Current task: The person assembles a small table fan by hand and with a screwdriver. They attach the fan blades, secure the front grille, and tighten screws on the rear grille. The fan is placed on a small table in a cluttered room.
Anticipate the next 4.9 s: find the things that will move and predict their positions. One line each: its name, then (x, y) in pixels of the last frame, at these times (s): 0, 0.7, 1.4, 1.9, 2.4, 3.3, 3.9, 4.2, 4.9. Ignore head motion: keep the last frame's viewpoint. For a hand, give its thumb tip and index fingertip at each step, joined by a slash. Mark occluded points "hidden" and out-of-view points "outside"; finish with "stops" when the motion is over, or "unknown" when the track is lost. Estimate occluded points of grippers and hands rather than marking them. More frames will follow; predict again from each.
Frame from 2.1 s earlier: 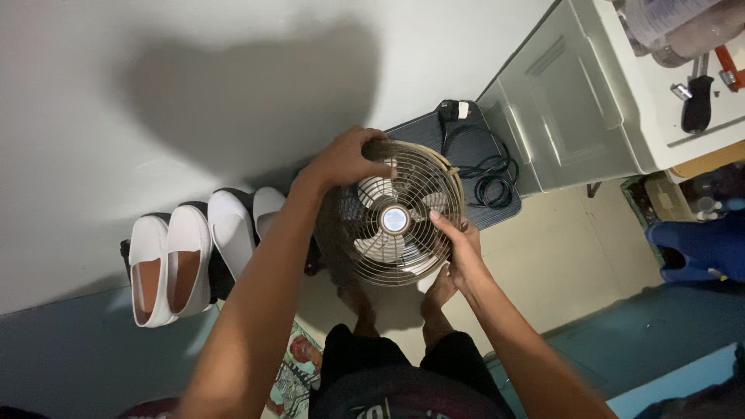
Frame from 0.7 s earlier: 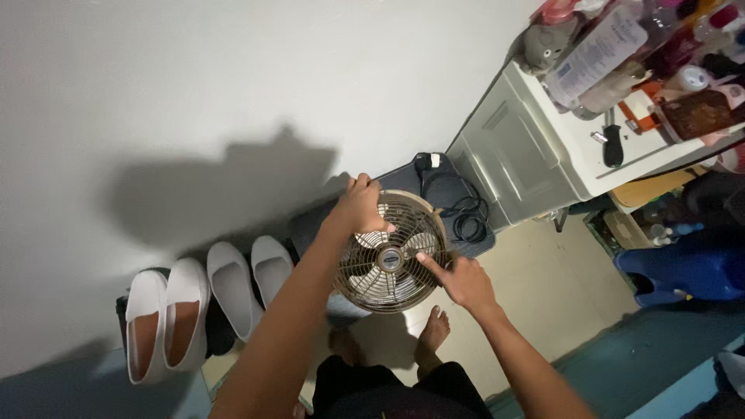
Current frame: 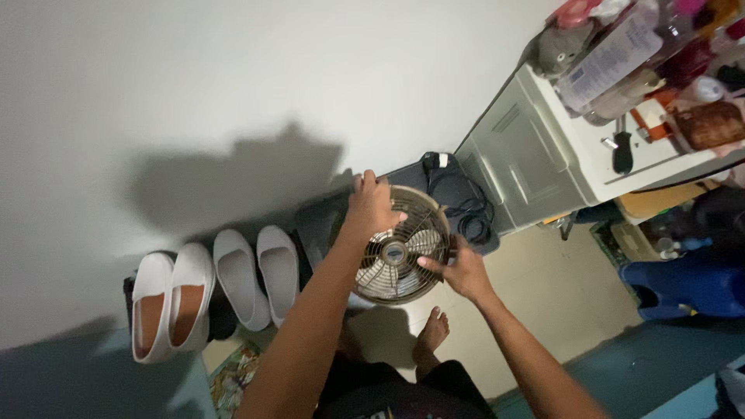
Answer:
left hand: (406, 219)/(383, 190) (397, 227)/(374, 194) (364, 261)/(334, 240) (362, 261)/(336, 236) (360, 262)/(337, 237) (359, 233)/(332, 241) (354, 210)/(319, 219) (354, 212)/(320, 224) (373, 273)/(371, 274)
right hand: (420, 264)/(447, 241) (423, 259)/(457, 229) (425, 260)/(444, 234) (429, 259)/(455, 229) (423, 258)/(439, 234) (431, 236)/(452, 228) (421, 214)/(454, 231) (423, 217)/(446, 235) (432, 255)/(443, 265)

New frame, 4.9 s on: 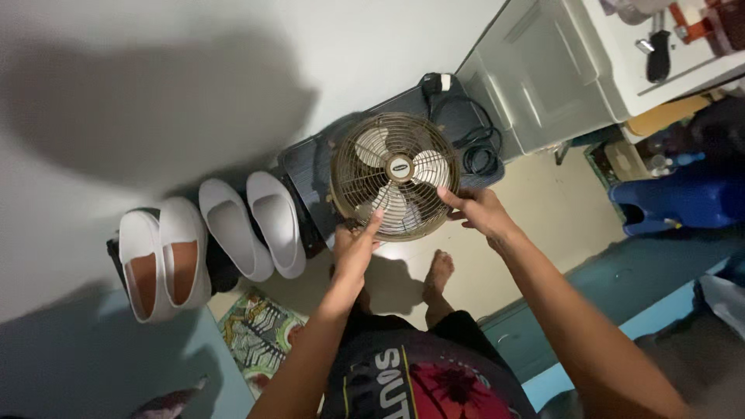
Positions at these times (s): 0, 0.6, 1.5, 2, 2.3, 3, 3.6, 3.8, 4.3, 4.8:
black-handled screwdriver: (659, 45) (659, 45) (652, 45) (655, 50) (700, 62) (719, 78) (623, 87) (606, 90) (654, 93) (648, 101)
left hand: (379, 214)/(375, 215) (395, 228)/(372, 246) (678, 64)/(694, 44) (652, 70)/(661, 53) (678, 49)/(705, 17) (701, 19)/(686, 32) (644, 14)/(635, 34) (607, 29)/(613, 43) (668, 21)/(659, 45) (707, 26)/(691, 46)
right hand: (440, 190)/(449, 200) (441, 205)/(447, 201) (663, 65)/(681, 51) (675, 72)/(667, 66) (724, 84)/(705, 75) (743, 105)/(725, 93) (673, 100)/(640, 102) (654, 109)/(622, 107) (705, 107)/(682, 96) (693, 110)/(665, 106)

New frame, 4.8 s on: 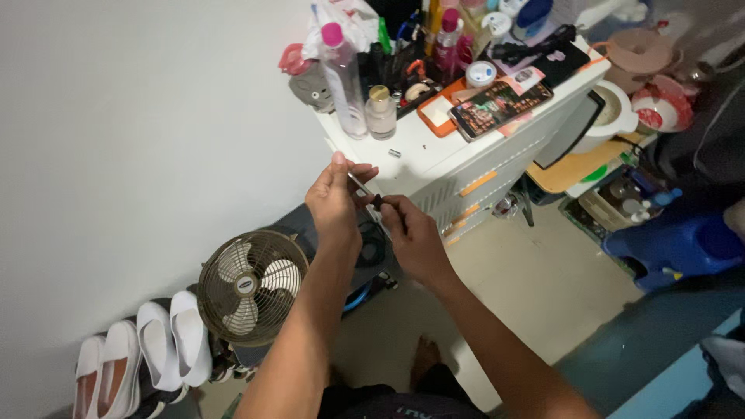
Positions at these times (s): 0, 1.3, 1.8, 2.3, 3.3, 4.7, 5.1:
black-handled screwdriver: (376, 200) (484, 226) (333, 228) (196, 310) (310, 366) (320, 363) (307, 361)
left hand: (340, 155)/(357, 164) (421, 148)/(424, 142) (289, 236)/(286, 232) (178, 343)/(178, 329) (303, 350)/(311, 344) (298, 343)/(301, 336) (300, 340)/(301, 339)
right hand: (385, 207)/(381, 204) (492, 236)/(475, 237) (340, 233)/(332, 241) (201, 313)/(202, 321) (311, 374)/(311, 380) (321, 369)/(327, 361) (308, 368)/(315, 362)

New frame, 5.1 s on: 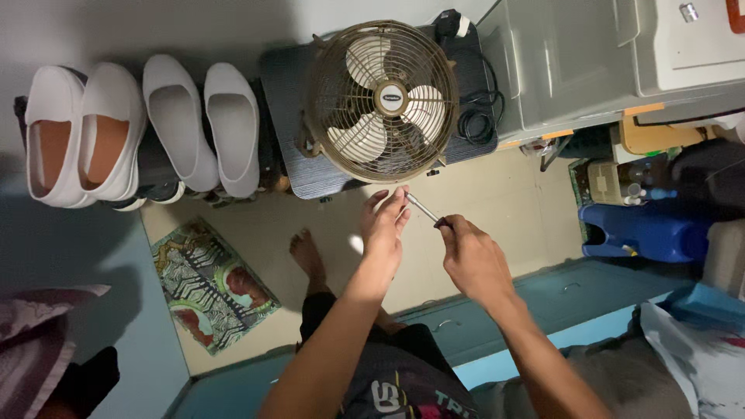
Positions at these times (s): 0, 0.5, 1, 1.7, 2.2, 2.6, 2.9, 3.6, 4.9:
black-handled screwdriver: (440, 222) (434, 218) (432, 211) (426, 193) (424, 192) stops
left hand: (398, 194)/(385, 193) (389, 196)/(378, 184) (379, 188)/(385, 189) (382, 184)/(389, 180) (397, 187)/(400, 186) (397, 185)/(401, 184) (401, 186)/(408, 182) (410, 184)/(410, 179) (408, 185)/(410, 181)
right hand: (444, 230)/(446, 226) (437, 225)/(442, 224) (434, 216)/(439, 219) (432, 193)/(447, 208) (429, 190)/(446, 205) (429, 192)/(436, 187) (425, 183)/(434, 187) (427, 190)/(437, 192) (415, 184)/(441, 209)

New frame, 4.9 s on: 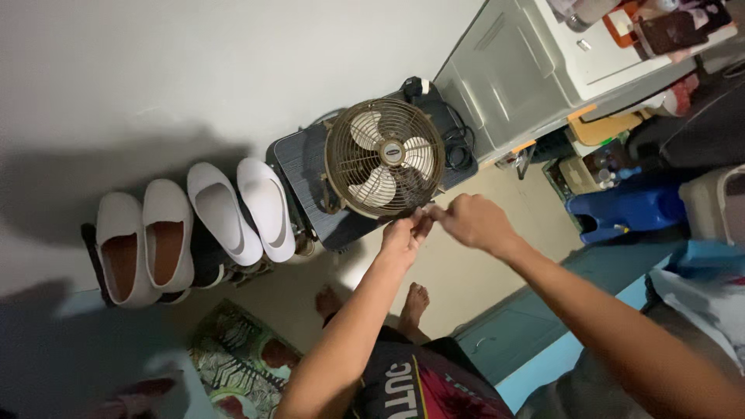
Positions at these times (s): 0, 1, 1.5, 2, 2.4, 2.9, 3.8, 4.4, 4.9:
left hand: (418, 216)/(419, 213) (409, 209)/(407, 203) (405, 221)/(411, 215) (393, 213)/(399, 220) (391, 213)/(401, 221) (419, 212)/(429, 211) (427, 207)/(424, 204) (426, 212)/(419, 206) (423, 211)/(418, 208)
right hand: (429, 211)/(454, 226) (443, 227)/(443, 206) (436, 193)/(448, 203) (436, 196)/(447, 196) (435, 214)/(443, 202) (445, 217)/(444, 199) (444, 217)/(448, 191) (439, 213)/(460, 209) (445, 219)/(452, 199)

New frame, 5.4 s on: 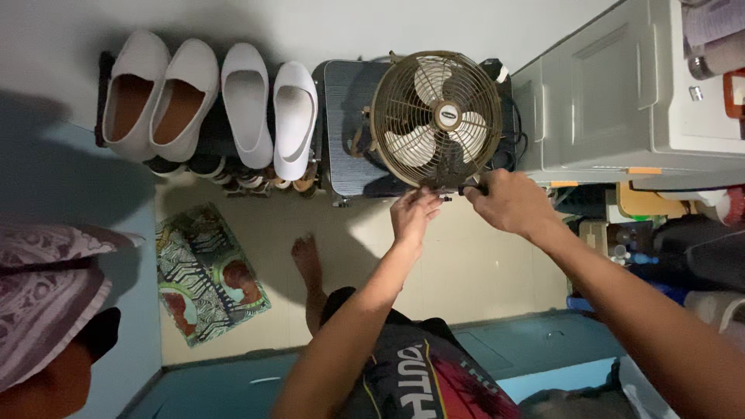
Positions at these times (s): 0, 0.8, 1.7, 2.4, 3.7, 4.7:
black-handled screwdriver: (466, 191) (474, 207) (465, 190) (462, 185) (469, 183) (450, 190)
left hand: (425, 193)/(430, 191) (426, 189)/(433, 193) (428, 191)/(433, 194) (418, 192)/(420, 191) (427, 164)/(429, 176) (438, 167)/(432, 185)
right hand: (468, 191)/(483, 191) (479, 215)/(487, 216) (470, 197)/(483, 195) (467, 192)/(482, 190) (468, 178)/(476, 186) (456, 209)/(458, 195)

